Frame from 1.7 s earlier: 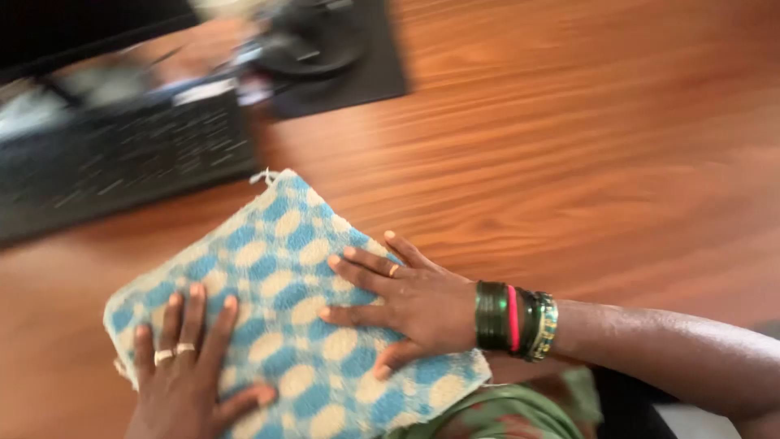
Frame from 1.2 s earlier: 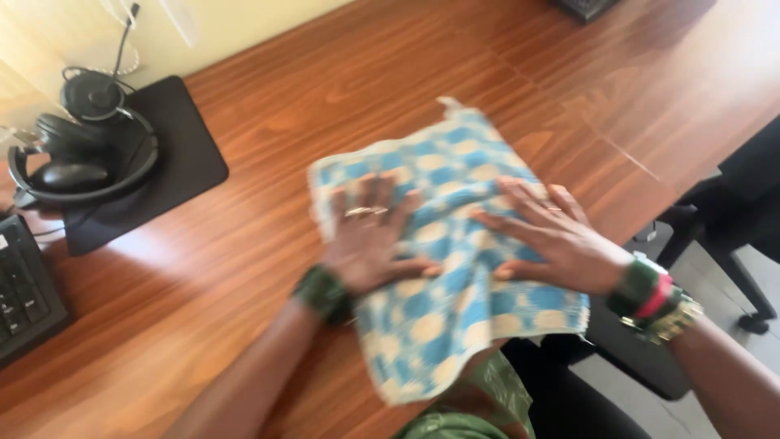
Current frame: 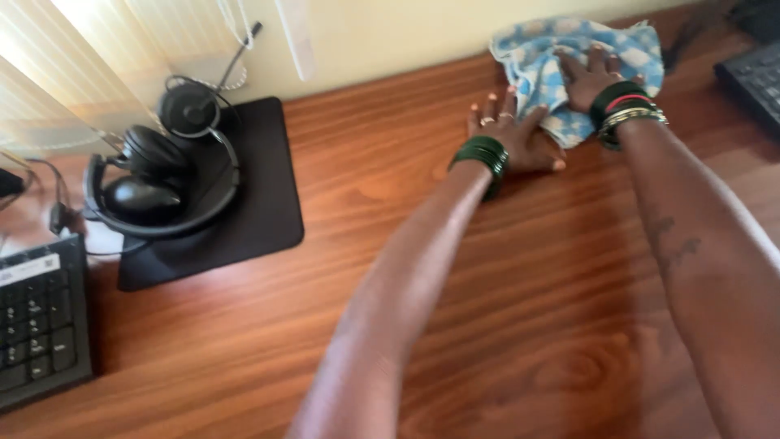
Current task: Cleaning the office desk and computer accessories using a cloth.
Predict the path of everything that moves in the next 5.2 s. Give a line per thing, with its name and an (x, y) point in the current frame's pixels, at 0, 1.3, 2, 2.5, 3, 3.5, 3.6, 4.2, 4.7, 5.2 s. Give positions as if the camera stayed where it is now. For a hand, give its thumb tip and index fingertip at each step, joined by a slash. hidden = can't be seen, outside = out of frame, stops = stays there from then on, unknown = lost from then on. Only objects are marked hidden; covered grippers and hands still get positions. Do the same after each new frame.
blue and cream patterned cloth: (575, 71) (672, 309) (291, 418) (371, 271) outside outside outside outside outside outside
left hand: (563, 165)/(545, 101) (533, 265)/(544, 190) outside/(336, 429) (387, 320)/(399, 238) outside/(164, 425) outside outside outside outside outside
right hand: (560, 93)/(558, 48) (638, 351)/(656, 302) outside (363, 335)/(364, 278) outside outside outside outside outside outside

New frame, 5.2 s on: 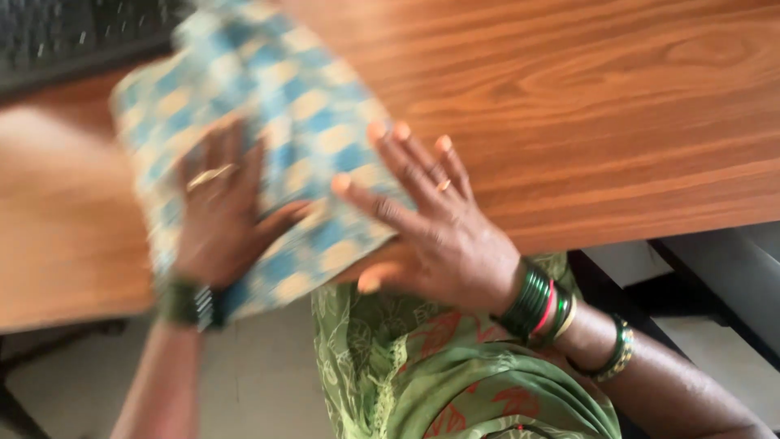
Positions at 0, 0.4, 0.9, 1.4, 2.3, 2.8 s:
blue and cream patterned cloth: (262, 159) (422, 122) (491, 134) (435, 118) (501, 170) (525, 222)
left hand: (307, 210)/(259, 136) (458, 140)/(436, 58) (505, 264)/(507, 150) (440, 216)/(450, 85) (528, 246)/(511, 169) (515, 315)/(532, 232)
right hand: (360, 293)/(340, 186) (447, 170)/(423, 109) (552, 224)/(551, 148) (484, 159)/(478, 56) (538, 224)/(535, 167) (546, 287)/(552, 228)

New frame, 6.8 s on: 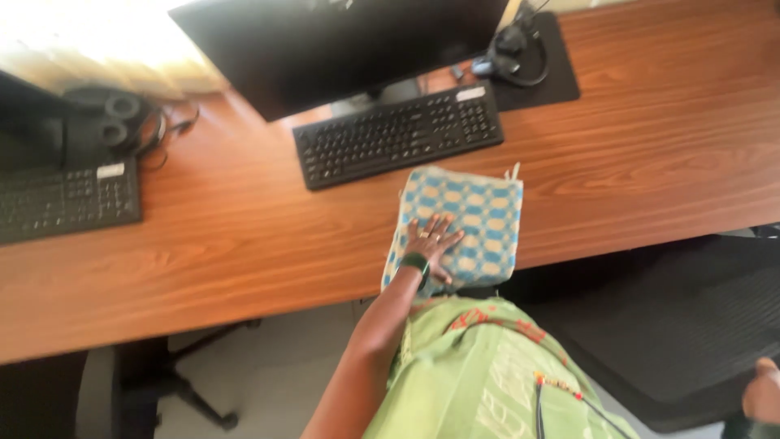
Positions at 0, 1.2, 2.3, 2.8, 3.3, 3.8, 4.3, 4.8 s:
blue and cream patterned cloth: (457, 229) (340, 252) (270, 236) (286, 156) (297, 120) (249, 236) (215, 247) (218, 244)
left hand: (447, 289)/(462, 232) (342, 298)/(325, 265) (277, 281)/(260, 247) (281, 194)/(273, 159) (290, 159)/(283, 125) (246, 304)/(239, 261) (213, 304)/(197, 261) (200, 302)/(198, 260)
right hand: (724, 350)/(752, 330) (364, 293)/(346, 269) (287, 275)/(272, 249) (287, 192)/(283, 162) (298, 161)/(295, 129) (273, 295)/(255, 268) (228, 285)/(212, 267) (241, 295)/(218, 278)

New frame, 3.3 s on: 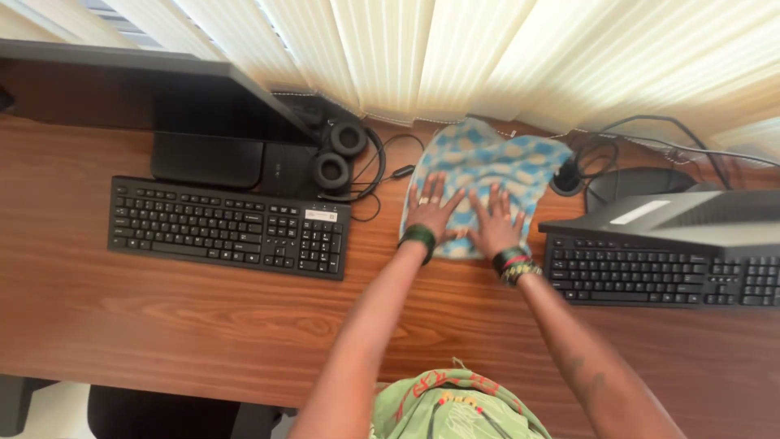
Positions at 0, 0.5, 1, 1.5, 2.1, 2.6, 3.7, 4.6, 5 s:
blue and cream patterned cloth: (481, 185) (402, 323) (361, 326) (361, 320) (353, 315) (255, 312) (97, 159) (254, 303) (283, 303)
left hand: (464, 236)/(463, 190) (390, 404)/(389, 353) (352, 393)/(341, 340) (334, 381)/(338, 334) (345, 372)/(343, 333) (244, 358)/(238, 323) (114, 161)/(127, 150) (261, 372)/(268, 348) (271, 374)/(280, 350)
right hand: (466, 233)/(473, 193) (424, 403)/(405, 366) (369, 372)/(352, 346) (378, 380)/(355, 356) (370, 379)/(360, 352) (292, 348)/(270, 327) (198, 323)/(197, 301) (268, 353)/(254, 328) (300, 340)/(298, 318)

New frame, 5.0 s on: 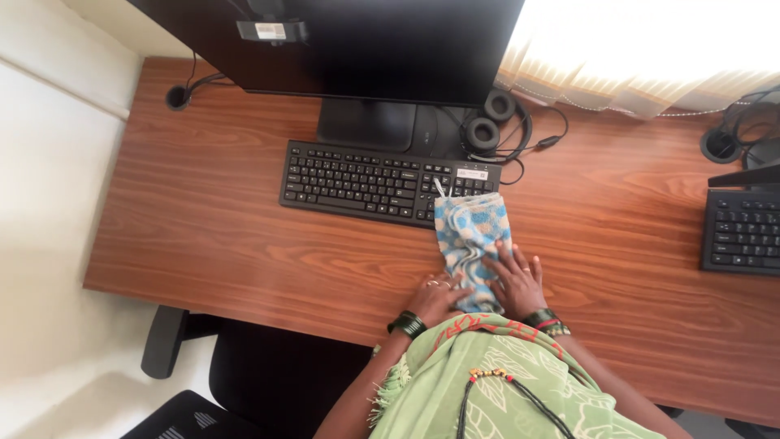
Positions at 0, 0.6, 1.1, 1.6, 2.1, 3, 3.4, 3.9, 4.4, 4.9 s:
blue and cream patterned cloth: (473, 246) (561, 221) (500, 270) (486, 233) (484, 219) (456, 207) (413, 170) (399, 195) (314, 177) (574, 238)
left hand: (461, 316)/(469, 293) (464, 318)/(476, 293) (465, 305)/(469, 265) (437, 272)/(430, 229) (440, 271)/(430, 231) (426, 264)/(410, 226) (379, 229)/(349, 204) (376, 223)/(348, 208) (378, 221)/(348, 203) (381, 225)/(350, 201)
right hand: (490, 285)/(487, 262) (552, 245)/(560, 216) (503, 261)/(512, 242) (482, 201)/(482, 177) (484, 191)/(466, 179) (450, 246)/(431, 222) (430, 178)/(409, 169) (435, 190)/(416, 187) (354, 189)/(333, 187) (601, 277)/(588, 251)

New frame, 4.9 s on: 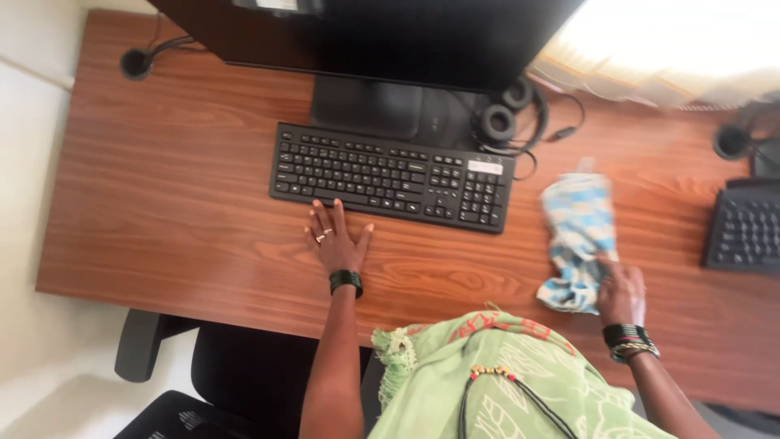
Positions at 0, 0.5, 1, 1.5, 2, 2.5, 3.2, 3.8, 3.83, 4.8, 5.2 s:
blue and cream patterned cloth: (578, 241) (513, 263) (630, 198) (719, 399) (569, 262) (634, 284) (604, 283) (586, 274) (586, 274) (601, 237) (641, 154)
left hand: (372, 226)/(337, 199) (398, 255)/(370, 225) (422, 279)/(400, 249) (427, 274)/(406, 244) (424, 284)/(405, 254) (510, 309)/(511, 264) (544, 329)/(575, 320) (549, 332)/(544, 324) (561, 329)/(557, 320) (592, 274)/(593, 214) (631, 185)/(650, 122)
right hand: (604, 283)/(593, 256) (526, 300)/(510, 283) (629, 239)/(641, 210) (757, 421)/(754, 409) (543, 316)/(544, 283) (666, 294)/(673, 269) (623, 343)/(646, 333) (608, 329)/(607, 309) (611, 324)/(612, 304) (609, 258)/(618, 217) (638, 161)/(666, 124)

